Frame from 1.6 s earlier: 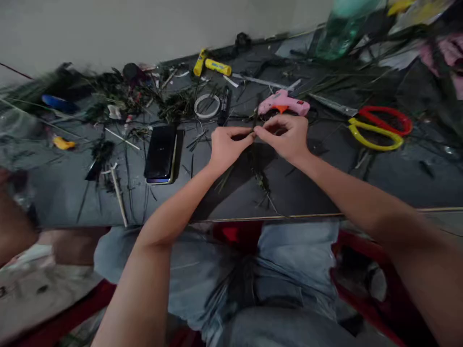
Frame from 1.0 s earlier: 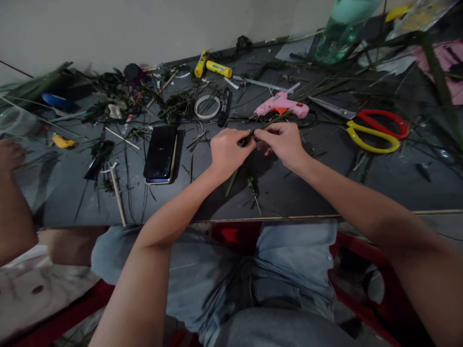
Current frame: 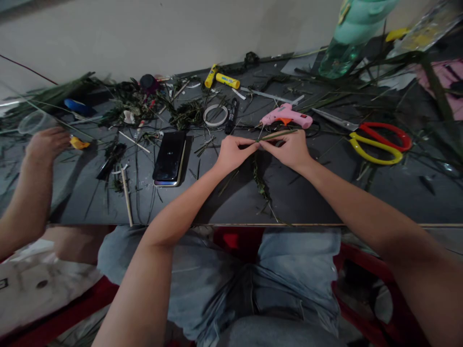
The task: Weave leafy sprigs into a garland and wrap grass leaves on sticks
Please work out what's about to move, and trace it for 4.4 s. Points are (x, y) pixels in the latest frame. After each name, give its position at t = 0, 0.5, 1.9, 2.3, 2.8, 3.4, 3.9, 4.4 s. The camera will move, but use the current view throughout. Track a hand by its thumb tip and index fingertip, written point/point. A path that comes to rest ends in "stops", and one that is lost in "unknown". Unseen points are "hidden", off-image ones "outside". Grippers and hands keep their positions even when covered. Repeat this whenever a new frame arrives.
woven green leaf garland on a stick: (260, 177) (263, 177) (264, 173) (263, 178) (263, 176) (268, 181) (260, 180) (256, 182)
left hand: (258, 145)/(259, 146) (260, 143)/(259, 147) (258, 140)/(259, 139) (260, 146)/(263, 144) (257, 143)/(259, 144) (263, 148)/(261, 155) (261, 150)/(257, 154) (260, 145)/(260, 147)
right hand: (259, 143)/(259, 142) (275, 118)/(268, 115) (264, 128)/(269, 132) (255, 140)/(264, 140) (253, 143)/(257, 143) (262, 136)/(266, 132) (263, 134)/(278, 101) (262, 134)/(262, 126)

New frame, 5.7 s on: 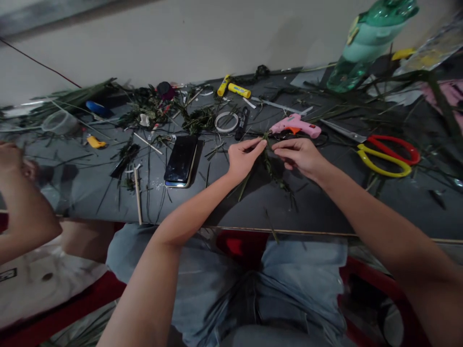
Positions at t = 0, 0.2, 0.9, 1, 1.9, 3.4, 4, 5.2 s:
woven green leaf garland on a stick: (275, 173) (276, 177) (275, 180) (275, 181) (276, 180) (276, 180) (272, 180) (253, 179)
left hand: (265, 142)/(267, 141) (269, 145)/(270, 144) (272, 151)/(273, 150) (271, 150)/(273, 150) (270, 148)/(271, 148) (272, 149)/(272, 146) (272, 143)/(274, 145) (264, 165)/(260, 165)
right hand: (269, 153)/(270, 152) (268, 151)/(272, 153) (271, 149)/(273, 147) (269, 149)/(272, 144) (271, 151)/(271, 153) (271, 150)/(272, 153) (275, 145)/(271, 148) (298, 117)/(308, 128)

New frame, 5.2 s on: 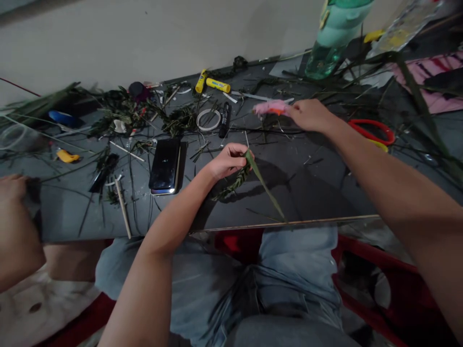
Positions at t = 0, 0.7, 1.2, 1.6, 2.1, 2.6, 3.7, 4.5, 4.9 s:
woven green leaf garland on a stick: (239, 177) (244, 168) (243, 172) (243, 175) (244, 183) (237, 184) (245, 163) (242, 164) (237, 175)
pink hot glue gun: (276, 108) (287, 102) stops
left hand: (247, 163)/(245, 162) (255, 143)/(252, 143) (261, 152)/(255, 149) (262, 158)/(256, 153) (256, 152)/(249, 155) (251, 150)/(249, 151) (254, 149)/(255, 148) stops
right hand: (280, 107)/(291, 117) (258, 149)/(256, 145) (261, 154)/(258, 153) (254, 154)/(259, 150) (249, 150)/(260, 151) (252, 144)/(258, 146) (252, 145)/(259, 146) (251, 148)/(257, 145) (253, 149)/(257, 150)

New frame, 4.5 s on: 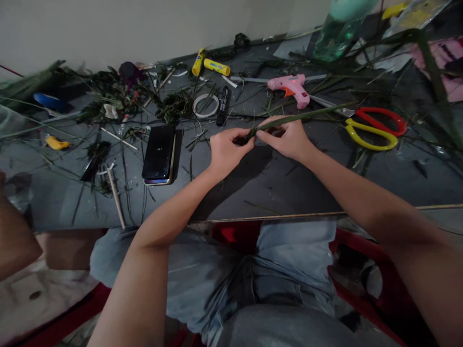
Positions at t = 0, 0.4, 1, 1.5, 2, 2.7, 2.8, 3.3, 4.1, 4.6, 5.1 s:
woven green leaf garland on a stick: (240, 154) (235, 166) (240, 164) (240, 164) (239, 166) (234, 173) (235, 171) (239, 165) (248, 168) (246, 170) (244, 172)
left hand: (252, 138)/(254, 134) (254, 141)/(253, 137) (260, 137)/(254, 138) (261, 141)/(254, 143) (262, 145)/(255, 145) (258, 142)/(256, 145) (257, 139)/(253, 141) (260, 142)/(252, 145) (266, 146)/(258, 145) (262, 138)/(254, 144) (262, 143)/(255, 146)
right hand: (251, 136)/(257, 133) (253, 137)/(257, 138) (252, 139)/(260, 132) (257, 151)/(261, 137) (254, 145)/(262, 137) (252, 142)/(261, 138) (252, 134)/(262, 133) (278, 108)/(283, 87) (262, 117)/(258, 119) (253, 133)/(254, 135) (253, 134)/(253, 112)

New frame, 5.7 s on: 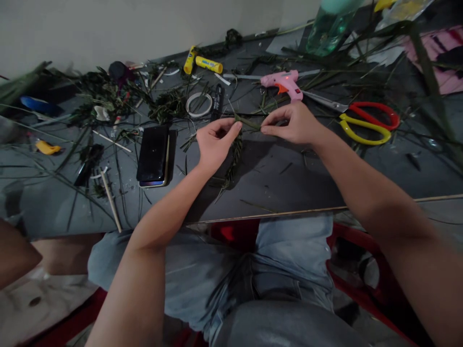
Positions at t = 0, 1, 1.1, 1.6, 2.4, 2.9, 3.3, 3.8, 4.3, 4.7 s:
woven green leaf garland on a stick: (234, 157) (240, 160) (240, 159) (259, 167) (262, 163) (259, 159) (260, 160) (261, 160) (261, 153) (273, 143)
left hand: (242, 121)/(236, 123) (250, 128)/(244, 135) (251, 128)/(245, 133) (256, 144)/(254, 138) (230, 115)/(224, 109) (172, 144)/(146, 146) (161, 140)/(136, 136) (129, 132)/(153, 149) (120, 136)/(121, 135) (89, 127)/(86, 163)
right hand: (257, 133)/(261, 130) (248, 134)/(255, 133) (249, 126)/(252, 127) (253, 135)/(247, 134) (242, 136)/(251, 138) (242, 138)/(248, 139) (242, 138)/(248, 139) (243, 137)/(249, 139) (247, 127)/(256, 129) (261, 109)/(265, 115)

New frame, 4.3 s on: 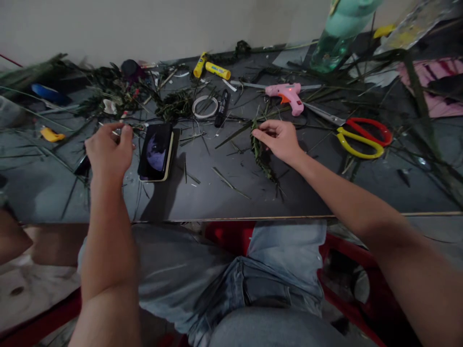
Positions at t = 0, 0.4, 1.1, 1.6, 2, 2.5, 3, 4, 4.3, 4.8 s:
woven green leaf garland on a stick: (261, 157) (273, 149) (266, 153) (266, 154) (261, 160) (262, 158) (263, 157) (259, 154) (256, 155) (259, 164)
left hand: (126, 129)/(127, 130) (99, 118)/(92, 153) (120, 124)/(121, 132) (168, 133)/(170, 134) (249, 147)/(245, 133) (171, 141)/(137, 138) (180, 141)/(155, 144) (257, 128)/(253, 128) (251, 125)/(248, 128) (251, 127)/(246, 138)
right hand: (249, 131)/(257, 134) (264, 115)/(267, 122) (252, 129)/(260, 130) (251, 130)/(259, 131) (246, 138)/(251, 137) (246, 134)/(253, 134) (247, 133)/(254, 133) (251, 135)/(253, 128) (249, 135)/(254, 135) (249, 137)/(252, 129)

